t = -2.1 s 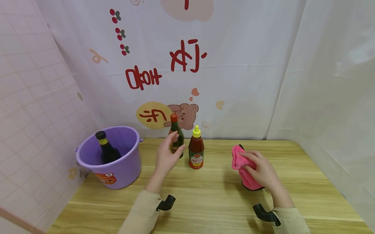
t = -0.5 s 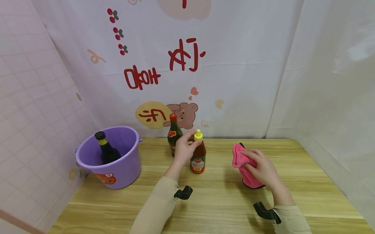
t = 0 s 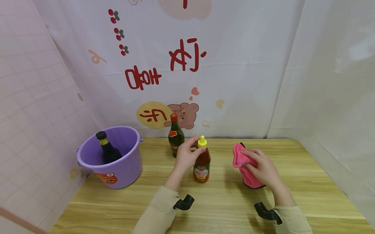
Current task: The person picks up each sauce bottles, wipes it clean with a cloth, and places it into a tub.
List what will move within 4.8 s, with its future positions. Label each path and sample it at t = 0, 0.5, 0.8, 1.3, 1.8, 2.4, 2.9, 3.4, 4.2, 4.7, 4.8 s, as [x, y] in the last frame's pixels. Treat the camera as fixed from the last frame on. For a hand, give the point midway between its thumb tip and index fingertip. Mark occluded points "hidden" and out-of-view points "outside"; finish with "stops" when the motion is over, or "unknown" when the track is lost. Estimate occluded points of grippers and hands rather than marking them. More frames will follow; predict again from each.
pink cloth: [248, 167] [246, 166] [243, 167] [235, 162] [225, 159] [222, 162] [223, 167] [225, 173] [226, 179] stops
right hand: [244, 160] [243, 160] [240, 160] [232, 156] [223, 154] [218, 159] [220, 164] [221, 169] [220, 176] [218, 180] [218, 181]

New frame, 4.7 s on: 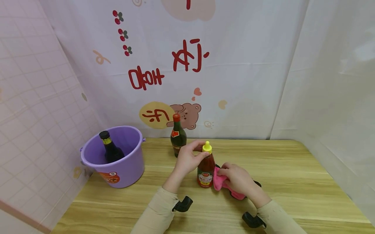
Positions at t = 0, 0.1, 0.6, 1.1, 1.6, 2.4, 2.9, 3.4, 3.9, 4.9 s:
pink cloth: [229, 183] [229, 183] [226, 185] [234, 176] [228, 162] [225, 166] [226, 171] [227, 175] [227, 179] [226, 184]
right hand: [220, 181] [220, 181] [221, 183] [228, 171] [224, 156] [221, 161] [222, 166] [223, 171] [221, 175] [221, 180]

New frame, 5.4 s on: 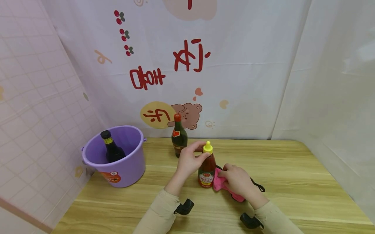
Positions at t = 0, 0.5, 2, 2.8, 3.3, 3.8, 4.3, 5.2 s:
pink cloth: [227, 184] [233, 181] [233, 166] [223, 157] [221, 160] [222, 164] [223, 171] [225, 179]
right hand: [222, 181] [228, 177] [229, 161] [219, 150] [217, 155] [219, 160] [221, 166] [220, 173]

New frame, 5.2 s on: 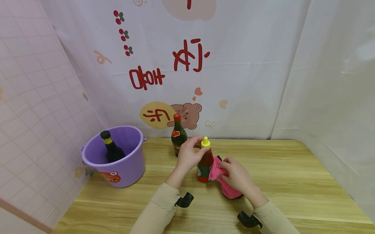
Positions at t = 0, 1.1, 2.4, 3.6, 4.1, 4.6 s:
pink cloth: [224, 178] [226, 183] [222, 162] [223, 173] [223, 177] [224, 179]
right hand: [220, 173] [220, 178] [218, 157] [220, 169] [221, 172] [220, 174]

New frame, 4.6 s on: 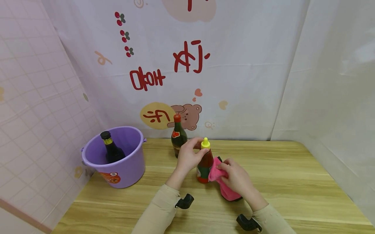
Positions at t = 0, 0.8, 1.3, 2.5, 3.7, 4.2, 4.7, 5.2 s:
pink cloth: [224, 179] [224, 183] [224, 183] [232, 177] [239, 168] [233, 162] [226, 157] [223, 156]
right hand: [219, 175] [220, 178] [220, 179] [228, 172] [235, 162] [230, 155] [223, 150] [218, 148]

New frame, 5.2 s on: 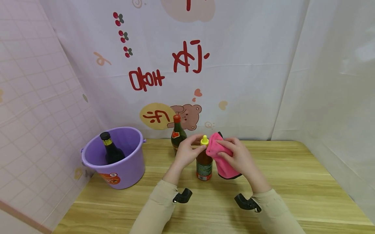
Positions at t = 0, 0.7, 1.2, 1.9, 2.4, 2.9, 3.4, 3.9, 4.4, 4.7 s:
pink cloth: [223, 156] [220, 160] [221, 165] [222, 171] [222, 175] [223, 178] [223, 180] [226, 179] [228, 164] [224, 158]
right hand: [218, 148] [216, 154] [218, 159] [219, 165] [219, 168] [219, 171] [219, 174] [222, 173] [224, 157] [220, 152]

